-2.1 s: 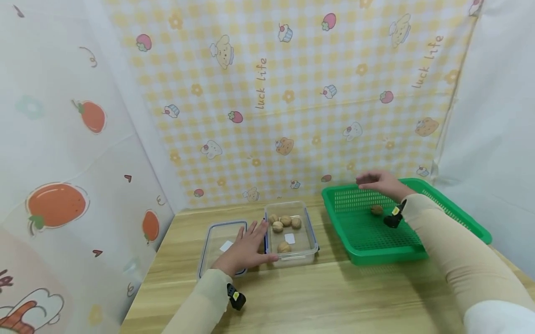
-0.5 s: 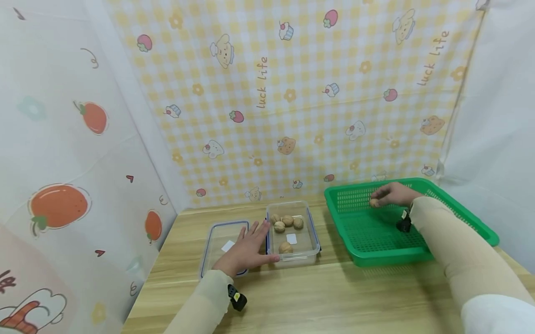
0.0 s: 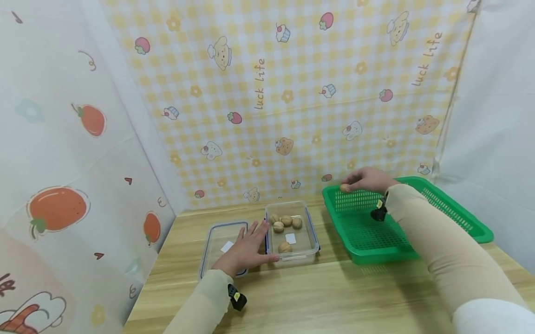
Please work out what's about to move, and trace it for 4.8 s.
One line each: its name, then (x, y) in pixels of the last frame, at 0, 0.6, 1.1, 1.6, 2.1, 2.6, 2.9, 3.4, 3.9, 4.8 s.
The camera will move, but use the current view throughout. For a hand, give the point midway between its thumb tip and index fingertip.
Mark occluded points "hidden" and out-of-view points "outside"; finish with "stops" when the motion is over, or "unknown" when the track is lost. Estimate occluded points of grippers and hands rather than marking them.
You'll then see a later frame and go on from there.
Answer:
light brown walnut: (345, 187) (308, 199) (284, 215) (281, 240) stops
light brown walnut: hidden (419, 216) (419, 216) (419, 216) (419, 216) (419, 216) (419, 216) (419, 216) (417, 214) (373, 194)
right hand: (341, 188) (304, 198) (279, 215) (273, 222) (298, 197) (360, 174) (389, 177) (406, 194) (413, 209) (370, 194)

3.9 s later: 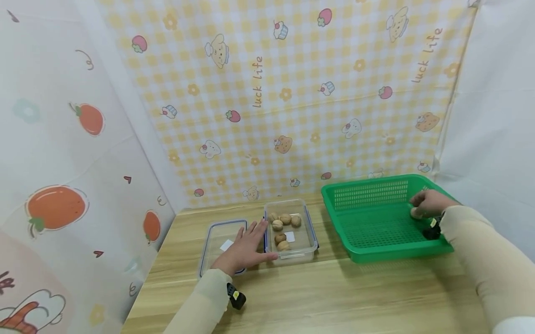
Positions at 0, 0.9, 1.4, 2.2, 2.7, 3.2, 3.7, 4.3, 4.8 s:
light brown walnut: (415, 212) (371, 193) (331, 190) (280, 217) (280, 228) hidden hidden hidden hidden
clear plastic lid with blue rim: (223, 248) (223, 248) (223, 248) (223, 248) (223, 248) (223, 248) (223, 249) (227, 233) (271, 214)
right hand: (412, 208) (369, 192) (328, 188) (276, 217) (274, 222) (246, 217) (243, 245) (247, 230) (288, 206)

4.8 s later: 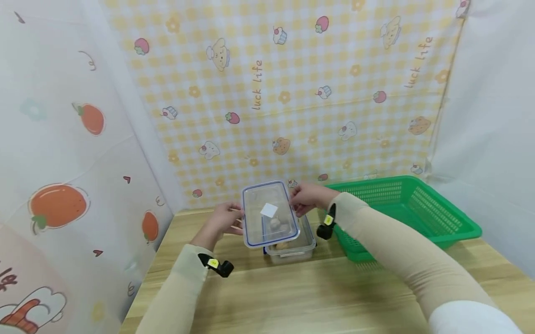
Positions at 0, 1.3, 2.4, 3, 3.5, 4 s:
clear plastic lid with blue rim: (270, 213) (280, 184) (286, 220) (287, 224) stops
left hand: (240, 213) (253, 183) (267, 228) (269, 237) (267, 225) (269, 214)
right hand: (287, 205) (299, 173) (299, 228) (300, 233) (301, 220) (294, 212)

